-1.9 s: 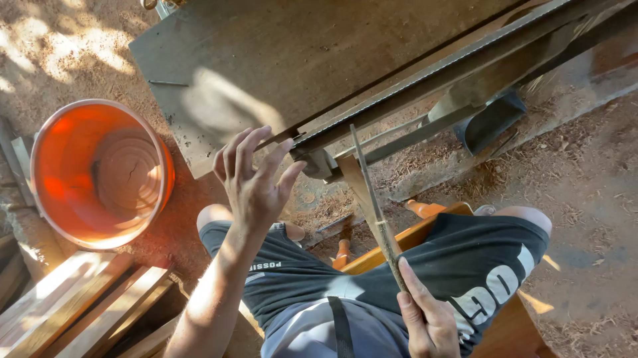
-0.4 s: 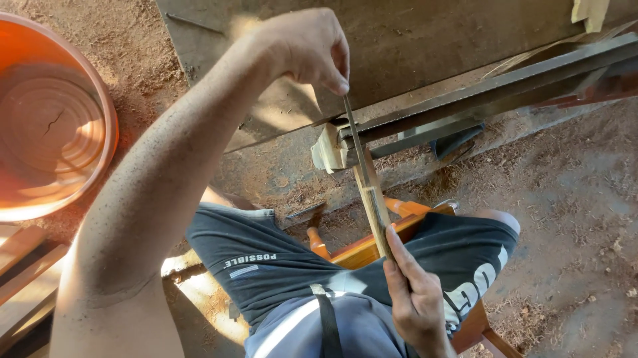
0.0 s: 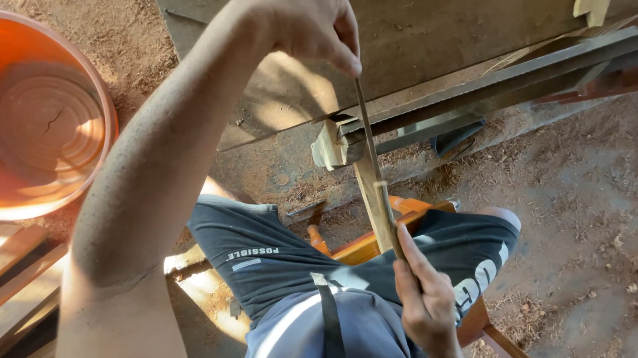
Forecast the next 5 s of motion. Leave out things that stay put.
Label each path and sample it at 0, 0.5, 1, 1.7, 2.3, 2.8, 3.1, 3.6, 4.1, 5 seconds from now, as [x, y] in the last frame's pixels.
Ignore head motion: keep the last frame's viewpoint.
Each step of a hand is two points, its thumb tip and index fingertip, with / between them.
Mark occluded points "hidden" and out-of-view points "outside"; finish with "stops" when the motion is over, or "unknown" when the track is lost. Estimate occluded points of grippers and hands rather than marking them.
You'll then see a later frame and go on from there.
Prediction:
metal file with wooden handle: [380, 183] [384, 222] [371, 200] [374, 228] [358, 164] [376, 215] [375, 209] [376, 183] [374, 206] [376, 223]
left hand: [355, 73]/[350, 66] [358, 116]/[356, 113] [348, 99]/[344, 93] [348, 125]/[346, 119] [342, 82]/[337, 71] [352, 113]/[347, 109] [353, 110]/[348, 106] [353, 67]/[346, 61] [350, 107]/[345, 101] [352, 122]/[348, 117]
right hand: [399, 265]/[403, 225] [405, 300]/[411, 266] [391, 279]/[396, 243] [400, 304]/[402, 269] [377, 241]/[380, 206] [400, 290]/[403, 254] [398, 285]/[402, 250] [395, 264]/[400, 226] [397, 284]/[402, 247] [402, 298]/[404, 263]

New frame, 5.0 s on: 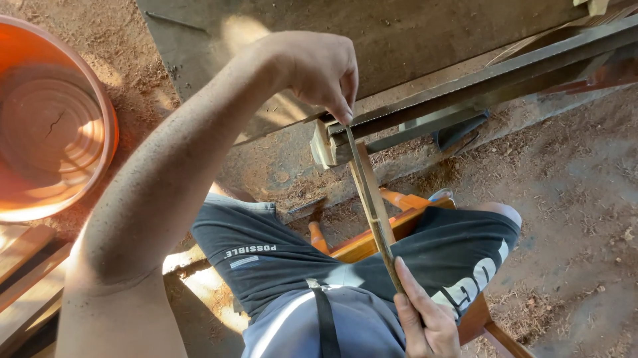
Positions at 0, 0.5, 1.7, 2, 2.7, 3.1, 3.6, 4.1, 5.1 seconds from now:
metal file with wooden handle: [375, 222] [358, 161] [392, 222] [394, 224] [427, 212] [428, 214] [375, 209] [366, 217] [355, 187]
left hand: [349, 121]/[345, 117] [337, 51]/[328, 46] [353, 160]/[342, 139] [354, 164]/[341, 137] [301, 134]/[307, 138] [317, 151]/[306, 140] [352, 98]/[342, 95] [341, 127]/[341, 117] [326, 85]/[320, 76]
right hand: [402, 297]/[403, 262] [379, 240]/[383, 203] [411, 290]/[416, 263] [416, 291]/[421, 262] [437, 288]/[442, 255] [440, 287]/[443, 255] [392, 282]/[396, 247] [390, 289]/[392, 253] [377, 261]/[381, 225]

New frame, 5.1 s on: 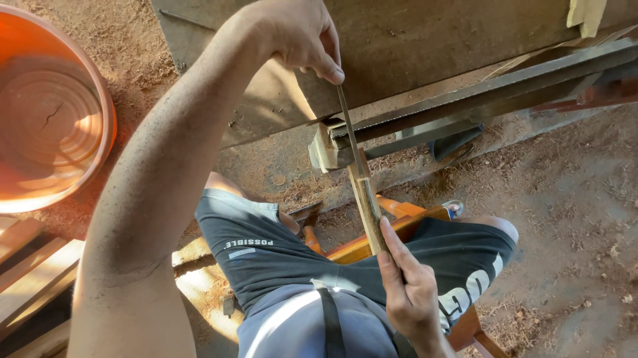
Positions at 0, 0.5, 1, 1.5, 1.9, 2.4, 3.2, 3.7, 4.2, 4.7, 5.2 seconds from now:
metal file with wooden handle: [364, 180] [376, 203] [366, 176] [380, 223] [368, 201] [374, 203] [374, 191] [370, 205] [380, 194] [376, 221] [375, 179]
left hand: [340, 77]/[333, 68] [351, 103]/[346, 101] [343, 76]/[336, 66] [354, 125]/[349, 120] [345, 99]/[340, 92] [355, 97]/[347, 91] [346, 81]/[338, 80] [348, 103]/[343, 101] [361, 81]/[351, 77] [354, 123]/[348, 120] [351, 61]/[345, 57]
right hand: [383, 255]/[388, 220] [397, 279]/[400, 245] [385, 249]/[390, 215] [404, 300]/[406, 265] [390, 279]/[393, 243] [395, 282]/[399, 247] [396, 270]/[401, 233] [393, 283]/[398, 247] [398, 275]/[404, 238] [400, 301]/[400, 264] [392, 262]/[398, 225]

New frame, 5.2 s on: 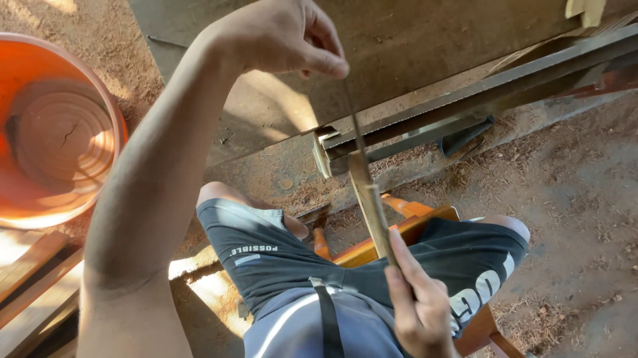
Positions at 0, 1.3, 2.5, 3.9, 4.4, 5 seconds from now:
metal file with wooden handle: [372, 187] [409, 227] [375, 229] [371, 218] [361, 175] [374, 219]
left hand: [341, 70]/[336, 66] [346, 170]/[337, 135] [350, 135]/[346, 129] [346, 121]/[342, 116] [335, 71]/[334, 59] [350, 119]/[346, 117]
right hand: [393, 271]/[397, 232] [426, 297]/[433, 269] [399, 304]/[403, 269] [393, 293]/[396, 257] [379, 253]/[385, 218] [397, 297]/[401, 260]

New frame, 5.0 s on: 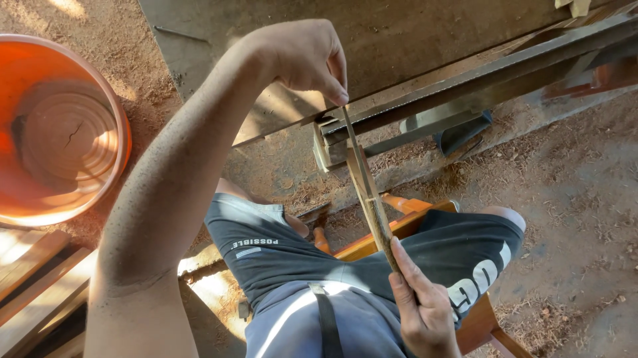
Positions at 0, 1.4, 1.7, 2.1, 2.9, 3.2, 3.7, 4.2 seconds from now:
metal file with wooden handle: [371, 200] [375, 206] [374, 207] [366, 168] [355, 156] [376, 208] [361, 167] [376, 219]
left hand: [345, 100]/[340, 98] [347, 108]/[343, 108] [343, 110]/[341, 107] [336, 67]/[332, 59] [326, 60]/[324, 48] [347, 112]/[343, 110] [332, 71]/[328, 62] [346, 124]/[345, 119]
right hand: [396, 277]/[399, 241] [401, 282]/[406, 247] [401, 283]/[403, 248] [389, 247]/[393, 210] [375, 231]/[380, 196] [403, 284]/[405, 249] [382, 241]/[386, 205] [405, 295]/[405, 259]

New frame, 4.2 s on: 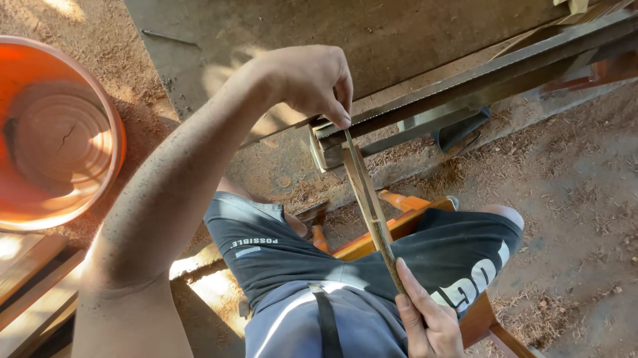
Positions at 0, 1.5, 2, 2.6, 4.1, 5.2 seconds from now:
metal file with wooden handle: [376, 222] [381, 201] [380, 220] [388, 178] [447, 213] [414, 208]
left hand: [345, 125]/[344, 120] [355, 91]/[352, 82] [350, 120]/[348, 114] [353, 38]/[349, 30] [362, 127]/[346, 96] [352, 151]/[338, 124]
right hand: [404, 297]/[404, 262] [404, 284]/[408, 249] [405, 298]/[406, 263] [404, 265]/[412, 228] [449, 286]/[457, 257] [426, 283]/[430, 250]

